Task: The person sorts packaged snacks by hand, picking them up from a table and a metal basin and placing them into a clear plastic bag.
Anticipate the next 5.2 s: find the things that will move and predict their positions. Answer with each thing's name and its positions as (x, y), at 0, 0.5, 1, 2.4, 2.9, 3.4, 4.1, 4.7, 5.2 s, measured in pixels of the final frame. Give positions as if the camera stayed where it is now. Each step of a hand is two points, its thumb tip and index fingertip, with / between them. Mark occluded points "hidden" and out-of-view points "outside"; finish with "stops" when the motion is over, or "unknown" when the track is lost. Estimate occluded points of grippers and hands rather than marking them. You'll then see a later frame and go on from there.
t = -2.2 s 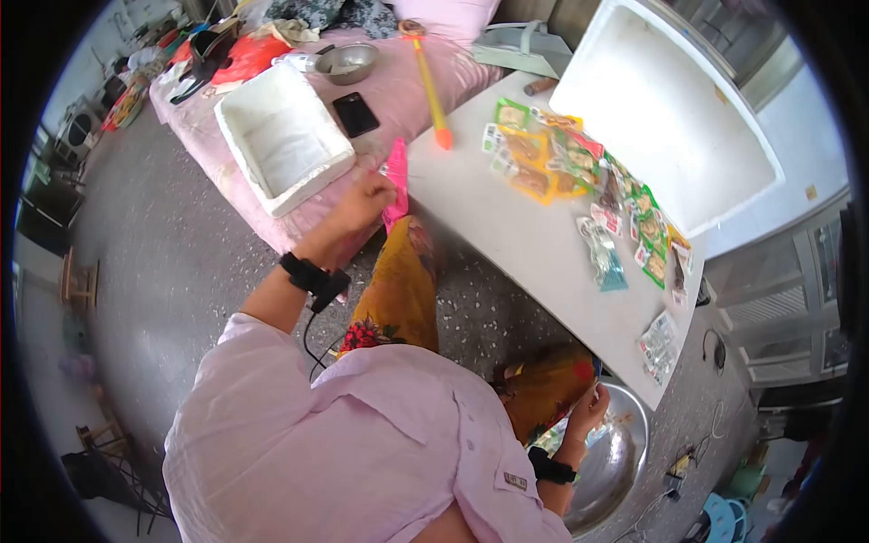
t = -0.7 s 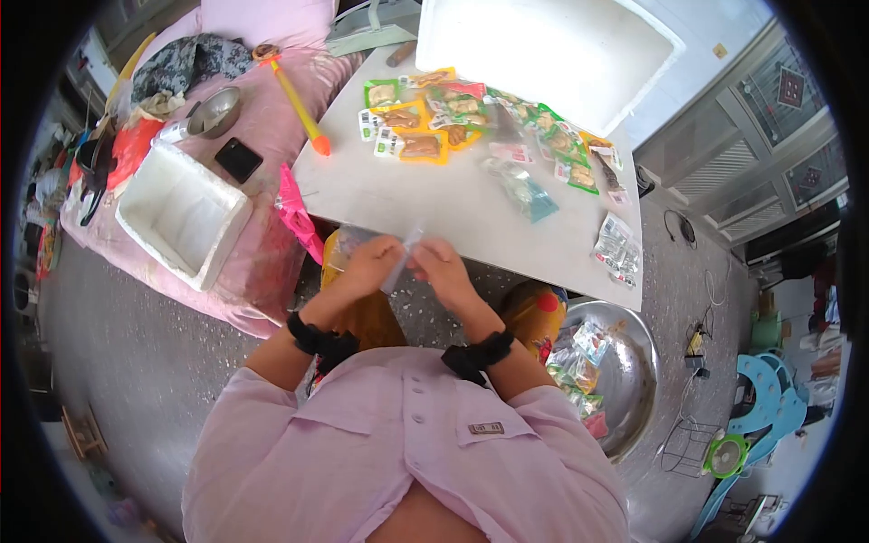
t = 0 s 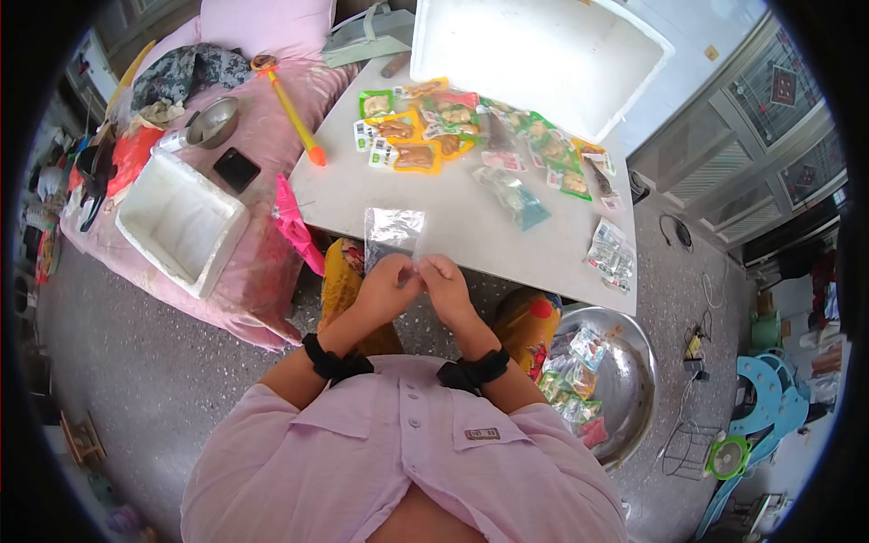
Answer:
clear plastic zip bag: (394, 233) (393, 238) (366, 182) (387, 195) (376, 197) (379, 196) (363, 188) (374, 197) (375, 198)
dark meat snack packet with red-white label: (498, 140) (498, 140) (498, 140) (498, 140) (504, 147) (506, 213) (450, 194) (449, 203) (483, 231)
left hand: (419, 280)/(410, 273) (394, 260)/(394, 262) (397, 232)/(400, 221) (412, 227)/(412, 219) (412, 226)/(411, 218) (416, 219)/(414, 214) (389, 205)/(389, 199) (411, 222)/(410, 218) (419, 228)/(416, 225)
right hand: (421, 264)/(415, 267) (421, 254)/(415, 259) (414, 219)/(412, 227) (519, 181)/(521, 168) (507, 179)/(507, 172) (527, 221)/(525, 211) (416, 238)/(422, 233) (475, 188)/(485, 185) (519, 236)/(518, 235)

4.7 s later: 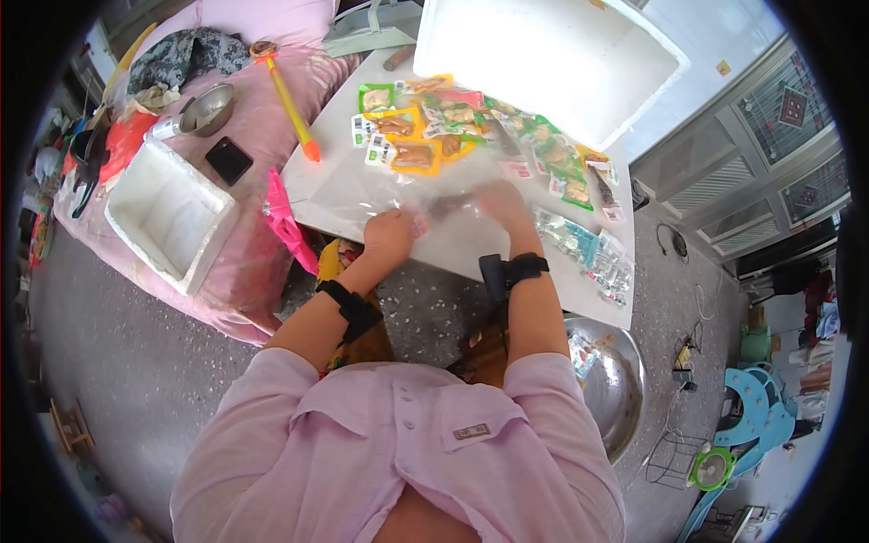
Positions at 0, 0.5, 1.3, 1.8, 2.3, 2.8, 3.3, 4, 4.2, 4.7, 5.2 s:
clear plastic zip bag: (369, 198) (370, 200) (384, 212) (395, 205) (393, 199) (400, 199) (395, 205) (395, 205) (394, 207) (391, 215) (395, 219)
dark meat snack packet with red-white label: (447, 208) (482, 241) (417, 223) (395, 195) (392, 191) (396, 191) (395, 195) stops
dark meat snack packet with red-white label: (505, 141) (505, 141) (505, 141) (505, 141) (508, 141) (499, 182) (465, 245) (503, 257) (509, 261) (463, 267) (402, 226)
left hand: (407, 226)/(406, 221) (415, 233)/(412, 229) (430, 244)/(434, 237) (427, 245)/(430, 240) (424, 241)/(420, 242) (443, 251)/(438, 226) (448, 259)/(452, 237) (438, 256)/(434, 239) (427, 260)/(420, 240) (436, 252)/(430, 250) (435, 253)/(431, 252)
right hand: (476, 193)/(485, 189) (519, 248)/(518, 246) (455, 238)/(454, 242) (440, 227)/(436, 222) (506, 168)/(513, 163) (509, 199)/(509, 196) (470, 263)/(473, 245) (532, 279)/(532, 270) (535, 284)/(536, 280) (499, 277)/(495, 273) (444, 245)/(436, 250)

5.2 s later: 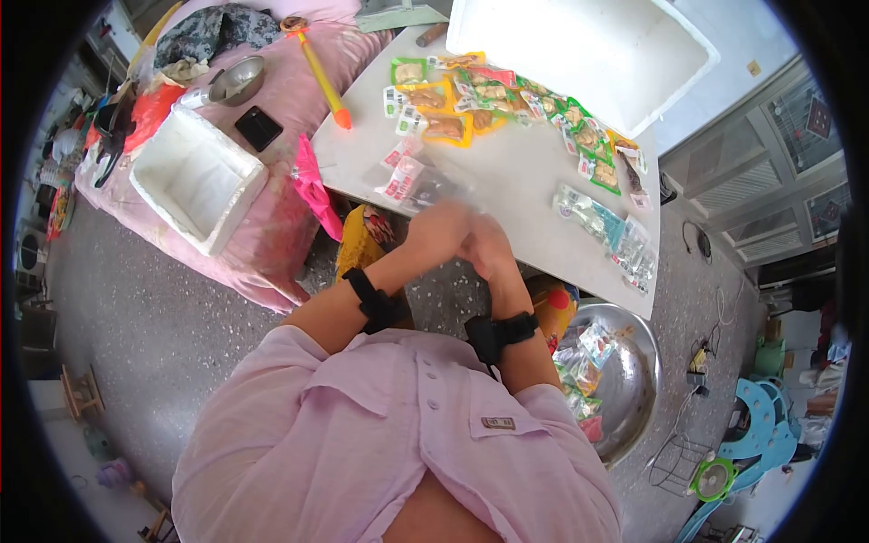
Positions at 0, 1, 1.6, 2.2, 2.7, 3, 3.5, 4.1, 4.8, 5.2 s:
clear plastic zip bag: (424, 185) (436, 167) (428, 167) (419, 176) (419, 176) (429, 176) (428, 178) (407, 181) (417, 180) (416, 179)
dark meat snack packet with red-white label: (430, 191) (425, 173) (418, 174) (409, 186) (409, 186) (413, 183) (414, 183) hidden hidden hidden
dark meat snack packet with red-white label: (634, 176) (632, 180) (653, 169) (479, 218) (516, 231) (528, 234) (500, 228) (434, 200) hidden hidden
left hand: (462, 221)/(458, 220) (464, 210)/(462, 206) (465, 219)/(464, 207) (479, 229)/(483, 208) (501, 251)/(497, 244) (468, 222)/(462, 201) (458, 216)/(452, 213) (445, 219)/(447, 214) (442, 238)/(446, 234) (429, 247)/(440, 223)
right hand: (472, 213)/(463, 218) (653, 204)/(664, 203) (667, 174)/(683, 171) (515, 228)/(543, 200) (552, 270)/(551, 263) (555, 266)/(555, 263) (537, 251)/(534, 250) (481, 217)/(480, 216) (461, 209)/(459, 204) (478, 217)/(478, 213)

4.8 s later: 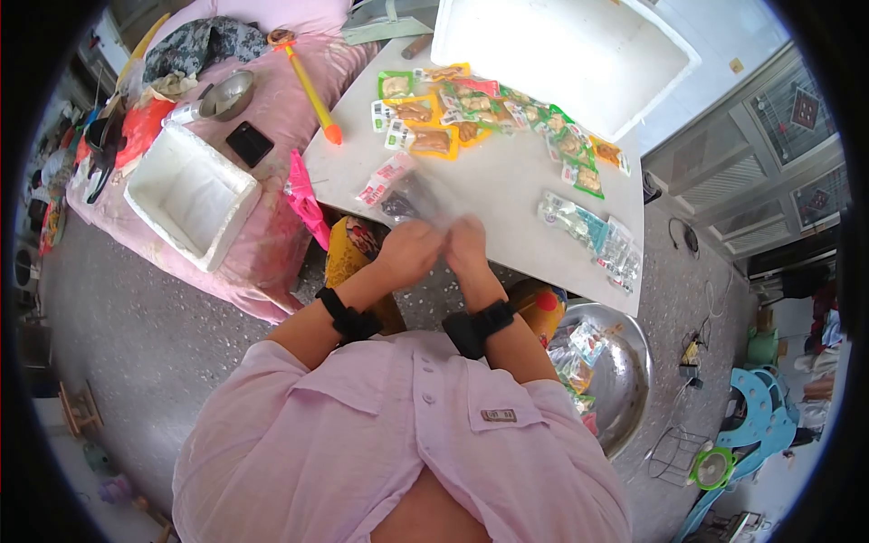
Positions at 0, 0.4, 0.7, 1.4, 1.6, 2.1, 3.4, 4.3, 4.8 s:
clear plastic zip bag: (407, 195) (407, 195) (422, 193) (540, 341) (569, 348) (593, 405) hidden hidden hidden
clear plastic zip bag: hidden hidden hidden hidden hidden hidden hidden (191, 199) (298, 201)
left hand: (433, 249)/(437, 245) (421, 258)/(430, 235) (423, 240)/(427, 230) (495, 296)/(502, 294) (517, 300)/(524, 294) (450, 282)/(450, 282) (322, 207)/(324, 205) (197, 211)/(198, 214) (302, 214)/(310, 220)
right hand: (449, 220)/(447, 216) (466, 228)/(466, 224) (480, 245)/(489, 234) (508, 329)/(510, 325) (552, 340)/(551, 337) (614, 397)/(611, 400) (604, 321)/(604, 320) (543, 306)/(548, 299) (466, 258)/(466, 256)

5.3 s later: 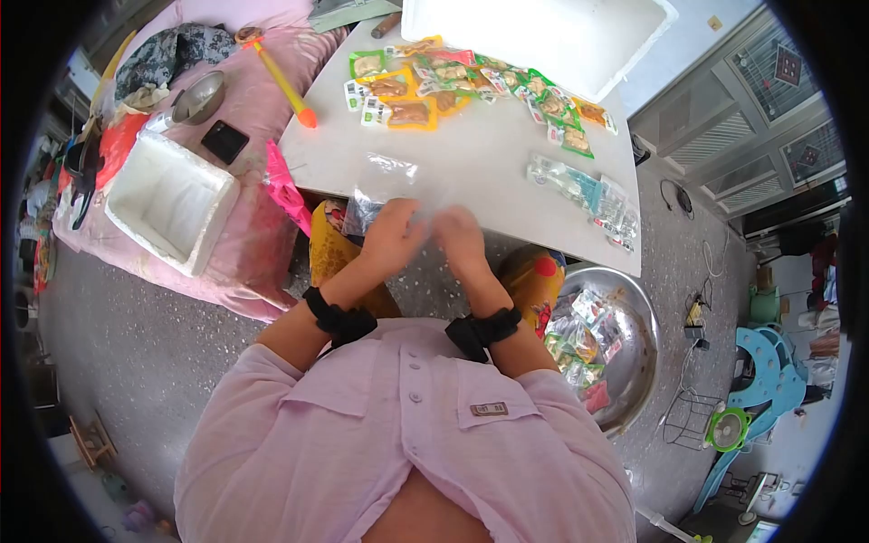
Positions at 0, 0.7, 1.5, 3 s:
clear plastic zip bag: (383, 194) (406, 192) (350, 156) (352, 146)
orange snack packet: (403, 114) (403, 114) (403, 114) (465, 197)
left hand: (424, 223)/(419, 207) (423, 226)/(422, 224) (357, 181)/(356, 180) (388, 168)/(385, 166)
right hand: (438, 215)/(434, 218) (445, 215)/(437, 221) (421, 122)/(422, 116) (489, 191)/(505, 176)

